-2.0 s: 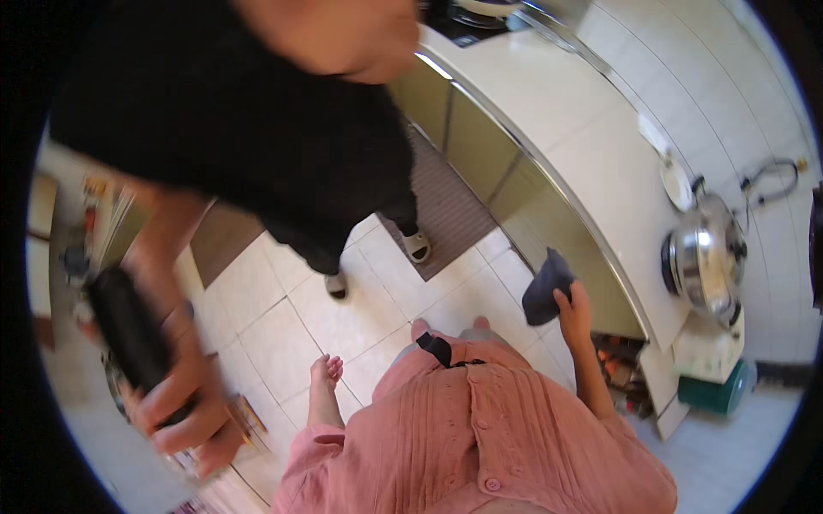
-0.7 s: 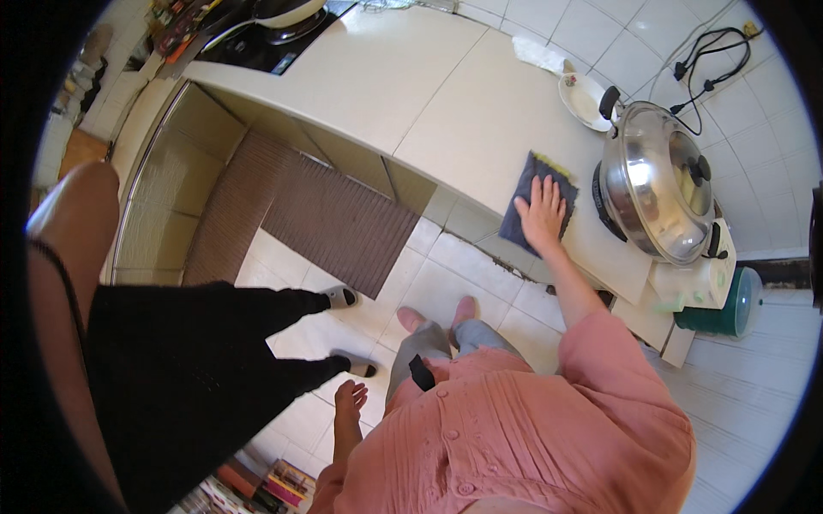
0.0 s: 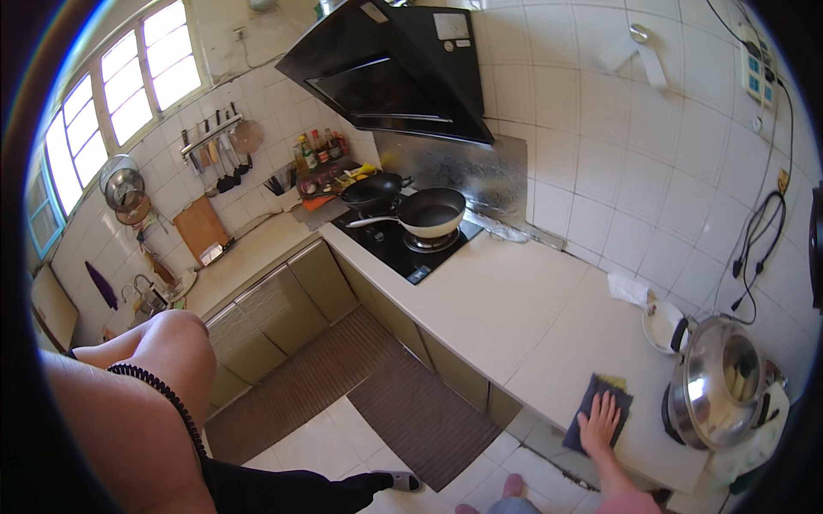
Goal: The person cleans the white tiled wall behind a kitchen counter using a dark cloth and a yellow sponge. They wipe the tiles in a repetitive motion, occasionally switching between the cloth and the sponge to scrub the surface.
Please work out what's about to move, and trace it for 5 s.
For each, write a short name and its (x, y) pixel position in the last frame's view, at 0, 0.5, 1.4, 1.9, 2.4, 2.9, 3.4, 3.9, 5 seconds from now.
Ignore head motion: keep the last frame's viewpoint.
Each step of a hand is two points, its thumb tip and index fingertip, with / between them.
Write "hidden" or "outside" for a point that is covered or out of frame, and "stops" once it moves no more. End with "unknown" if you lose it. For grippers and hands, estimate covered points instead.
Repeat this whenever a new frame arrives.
dark gray and yellow cleaning cloth: (598, 415) (607, 401) (610, 409) (591, 418) (577, 396) (607, 385) (590, 386) (600, 372) (575, 382)
left hand: (386, 502)/(388, 502) outside (411, 512)/(413, 509) (420, 502)/(421, 498) (425, 502)/(426, 499) (411, 446)/(422, 442) unknown
right hand: (579, 417)/(599, 395) (592, 399)/(610, 380) (591, 413)/(605, 391) (573, 426)/(583, 401) (560, 404)/(568, 382) (588, 389)/(600, 369) (571, 390)/(581, 371) (582, 372)/(591, 355) (562, 392)/(563, 372)

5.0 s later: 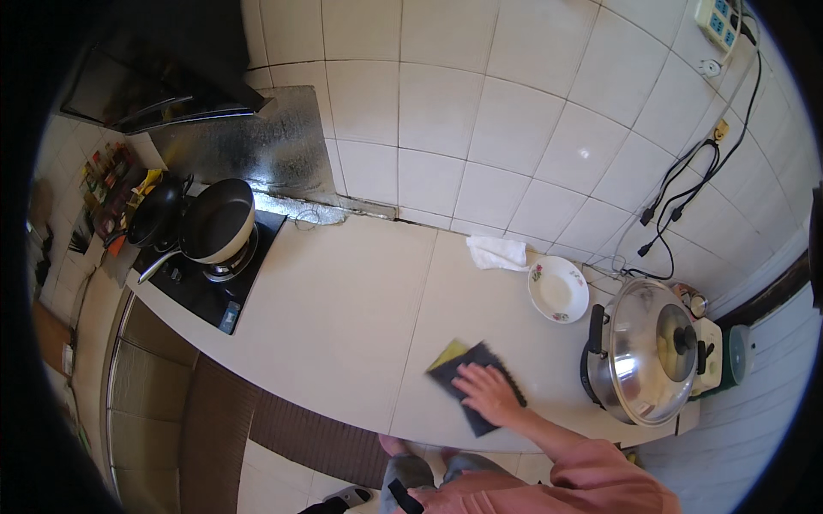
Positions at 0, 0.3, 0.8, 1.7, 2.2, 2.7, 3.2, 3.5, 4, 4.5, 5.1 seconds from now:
dark gray and yellow cleaning cloth: (476, 384) (477, 322) (475, 327) (580, 57) (530, 114) (466, 131) (393, 68) (447, 100) (492, 124) (561, 107) (563, 103)
right hand: (464, 399)/(457, 377) (459, 326)/(465, 304) (482, 313)/(482, 305) (557, 64)/(554, 50) (528, 119)/(521, 109) (460, 140)/(445, 134) (393, 87)/(376, 77) (451, 106)/(439, 95) (501, 130)/(488, 114) (570, 107)/(559, 82) (566, 104)/(560, 80)

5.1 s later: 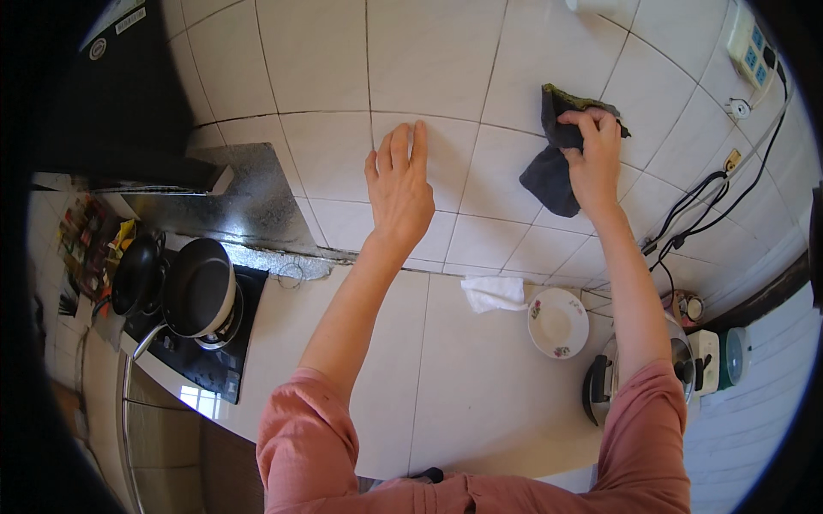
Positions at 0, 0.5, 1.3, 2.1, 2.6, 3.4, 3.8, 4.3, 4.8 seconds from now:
dark gray and yellow cleaning cloth: (567, 145) (564, 147) (563, 149) (566, 148) (470, 179) (549, 180) (466, 223) (436, 152) (552, 101)
left hand: (410, 178)/(422, 125) (421, 190)/(428, 138) (464, 181)/(491, 137) (477, 187)/(504, 144) (376, 336)/(372, 330) unknown
right hand: (570, 144)/(566, 118) (568, 145)/(562, 118) (564, 146)/(559, 120) (568, 147)/(560, 119) (473, 191)/(459, 181) (551, 181)/(554, 166) (463, 228)/(451, 223) (434, 160)/(417, 153) (525, 106)/(514, 77)

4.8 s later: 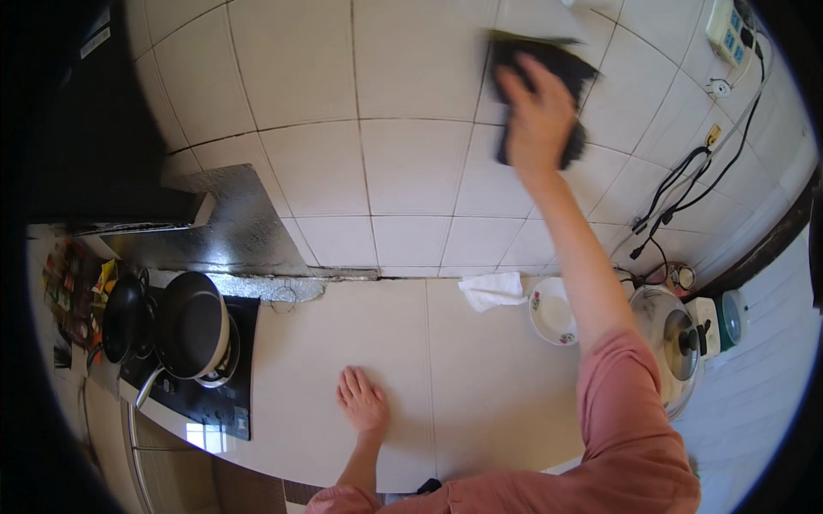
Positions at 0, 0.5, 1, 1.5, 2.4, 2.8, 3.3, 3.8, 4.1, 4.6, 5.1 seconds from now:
dark gray and yellow cleaning cloth: (540, 94) (484, 63) (359, 152) (263, 122) (383, 84) (369, 217) (365, 219) (370, 225) (537, 154) (548, 182) (470, 167)
left hand: (373, 386)/(356, 369) (368, 391)/(354, 370) (368, 392)/(353, 370) (367, 391)/(353, 370) (371, 391)/(355, 369) (367, 394)/(353, 371) (366, 391)/(352, 370) (365, 390)/(351, 369) (362, 393)/(348, 372) (355, 393)/(343, 372) (353, 392)/(340, 371)
right hand: (513, 101)/(501, 73) (465, 74)/(442, 42) (360, 149)/(334, 151) (255, 131)/(234, 129) (386, 102)/(358, 86) (368, 225)/(345, 224) (362, 226)/(344, 223) (365, 232)/(351, 229) (537, 153)/(547, 134) (546, 181)/(562, 160) (480, 180)/(460, 167)

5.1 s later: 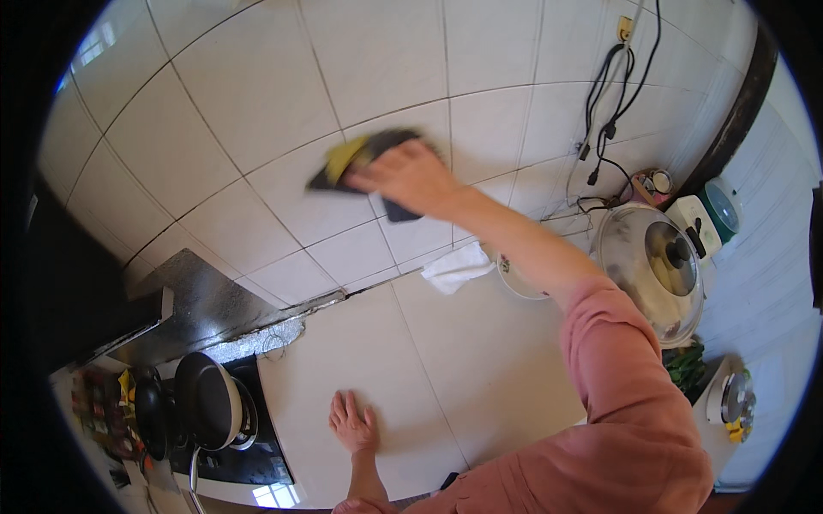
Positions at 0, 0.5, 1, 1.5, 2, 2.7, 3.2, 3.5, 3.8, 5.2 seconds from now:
dark gray and yellow cleaning cloth: (374, 168) (473, 171) (462, 151) (494, 122) (482, 152) (451, 176) (450, 172) (423, 161) (521, 170) (295, 277)
right hand: (389, 176)/(365, 172) (443, 177)/(475, 152) (432, 168)/(452, 140) (461, 137)/(488, 103) (442, 165)/(473, 124) (410, 196)/(436, 170) (411, 194)/(430, 161) (402, 191)/(400, 149) (499, 154)/(532, 141) (482, 381)/(476, 355)

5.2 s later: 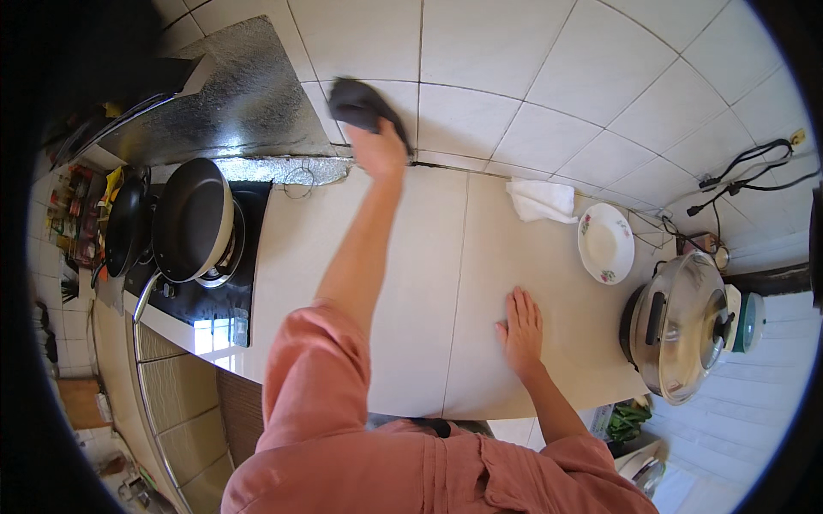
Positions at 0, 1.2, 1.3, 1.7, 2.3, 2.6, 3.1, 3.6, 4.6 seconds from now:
dark gray and yellow cleaning cloth: (368, 113) (515, 120) (487, 140) (584, 139) (606, 154) (540, 185) (548, 174) (532, 149) (518, 146)
left hand: (378, 122)/(357, 118) (532, 116)/(543, 111) (522, 154)/(532, 153) (590, 132)/(605, 133) (606, 145)/(619, 147) (546, 172)/(554, 173) (550, 161)/(567, 158) (516, 138)/(559, 123) (494, 132)/(526, 100)

